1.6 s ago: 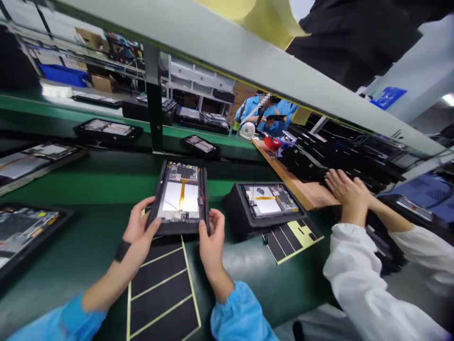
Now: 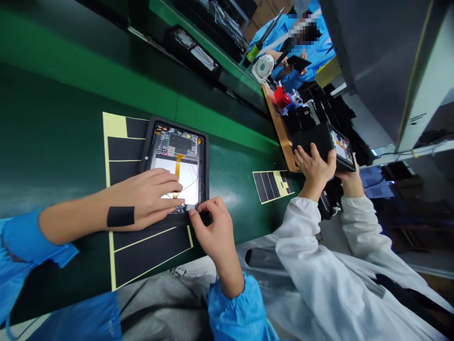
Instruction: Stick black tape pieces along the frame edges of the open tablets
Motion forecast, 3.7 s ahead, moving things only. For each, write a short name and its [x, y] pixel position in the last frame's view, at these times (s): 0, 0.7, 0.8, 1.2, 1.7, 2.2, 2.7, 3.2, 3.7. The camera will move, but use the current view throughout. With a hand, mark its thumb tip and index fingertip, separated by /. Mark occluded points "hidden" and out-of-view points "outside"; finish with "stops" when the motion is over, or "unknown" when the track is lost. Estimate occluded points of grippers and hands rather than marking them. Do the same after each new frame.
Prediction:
left hand: [171, 203]/[183, 204] [170, 202]/[183, 204] [170, 202]/[182, 204] [174, 206]/[182, 205] [185, 197]/[179, 204] [186, 204]/[187, 205] unknown
right hand: [194, 209]/[194, 215] [193, 206]/[187, 205] [192, 206]/[187, 206] [192, 206]/[187, 207] [198, 214]/[187, 205] [200, 202]/[192, 205] [172, 229]/[166, 232] [183, 235]/[184, 246] [218, 211]/[205, 196]

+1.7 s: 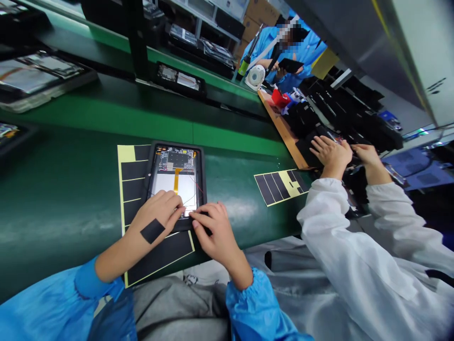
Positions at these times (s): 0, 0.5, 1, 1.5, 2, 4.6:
small black tape piece: hidden hidden hidden hidden [193, 202] [196, 211]
right hand: [196, 219]/[185, 211] [199, 208]/[193, 212] [163, 229]/[159, 232] [170, 233]/[172, 243] [208, 213]/[200, 201] [186, 229]/[195, 214]

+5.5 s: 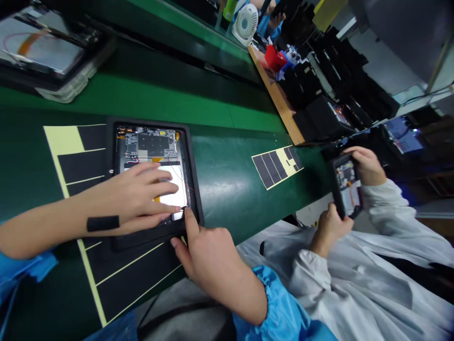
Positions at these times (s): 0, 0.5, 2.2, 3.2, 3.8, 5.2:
small black tape piece: hidden hidden hidden [217, 187] [189, 188] [181, 199]
small black tape piece: hidden hidden hidden [128, 204] [150, 160] [149, 188]
left hand: [166, 210]/[179, 213] [170, 212]/[178, 216] [182, 241]/[179, 245] [177, 186]/[191, 185] [190, 163]/[185, 168] [180, 175]/[179, 189]
right hand: [174, 240]/[184, 208] [179, 238]/[183, 207] [114, 313]/[108, 311] [222, 204]/[220, 190] [193, 210]/[184, 192] [192, 218]/[174, 203]

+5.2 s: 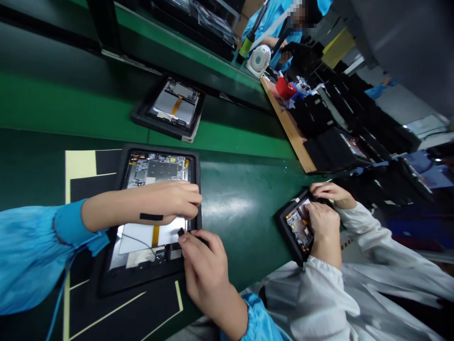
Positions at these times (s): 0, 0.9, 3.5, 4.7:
open tablet in black foam tray: [175, 105] [175, 105] [220, 118] [182, 206]
small black tape piece: [182, 232] [184, 206] hidden hidden
small black tape piece: [151, 217] [162, 197] [90, 191] [111, 264]
left hand: [184, 204]/[181, 218] [178, 191]/[184, 200] [120, 160]/[128, 157] [140, 232]/[131, 246]
right hand: [191, 255]/[174, 239] [180, 209]/[189, 208] [233, 117]/[238, 119] [100, 315]/[95, 309]

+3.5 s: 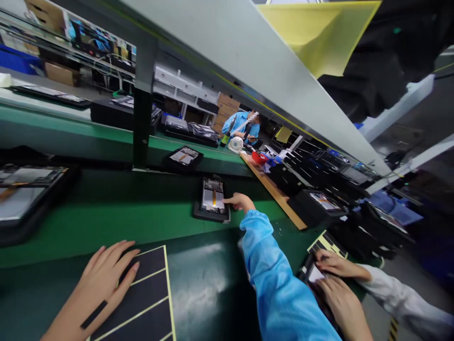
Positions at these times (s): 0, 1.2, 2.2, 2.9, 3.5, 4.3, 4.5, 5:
open tablet in black foam tray: [212, 197] [194, 308] stops
small black tape piece: [94, 314] outside [248, 314] [226, 304] [237, 313] [240, 309] [240, 304] [232, 308]
small wired speaker module: hidden hidden hidden hidden outside outside [227, 340] outside
left hand: [131, 264]/[135, 256] outside [218, 326]/[216, 340] [210, 340]/outside outside [225, 337]/outside outside outside
right hand: [223, 195]/[227, 195] outside outside/[244, 321] [229, 340]/[227, 315] outside/[242, 323] outside/[243, 315] [236, 334]/[243, 312] [230, 339]/[235, 316]

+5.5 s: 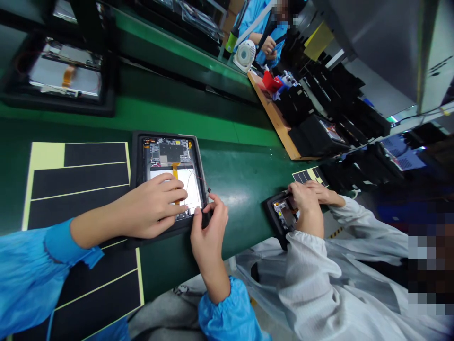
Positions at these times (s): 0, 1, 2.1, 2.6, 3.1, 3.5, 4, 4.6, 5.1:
small black tape piece: [209, 191] [215, 202] [201, 205] [201, 206] [200, 205] [200, 205] [195, 206] [206, 202] [202, 208]
small wired speaker module: hidden hidden hidden hidden hidden hidden [193, 211] [205, 207] [203, 219]
left hand: [177, 208]/[183, 212] [182, 207]/[187, 208] [187, 213]/[192, 216] [187, 214]/[196, 220] [184, 214]/[192, 221] [204, 195]/[200, 204] unknown
right hand: [201, 210]/[206, 196] [219, 214]/[218, 207] [205, 208]/[199, 209] [201, 211]/[196, 209] [202, 211]/[194, 207] [202, 211]/[195, 209] [199, 208]/[197, 210] [211, 200]/[211, 210] [212, 202]/[209, 214]

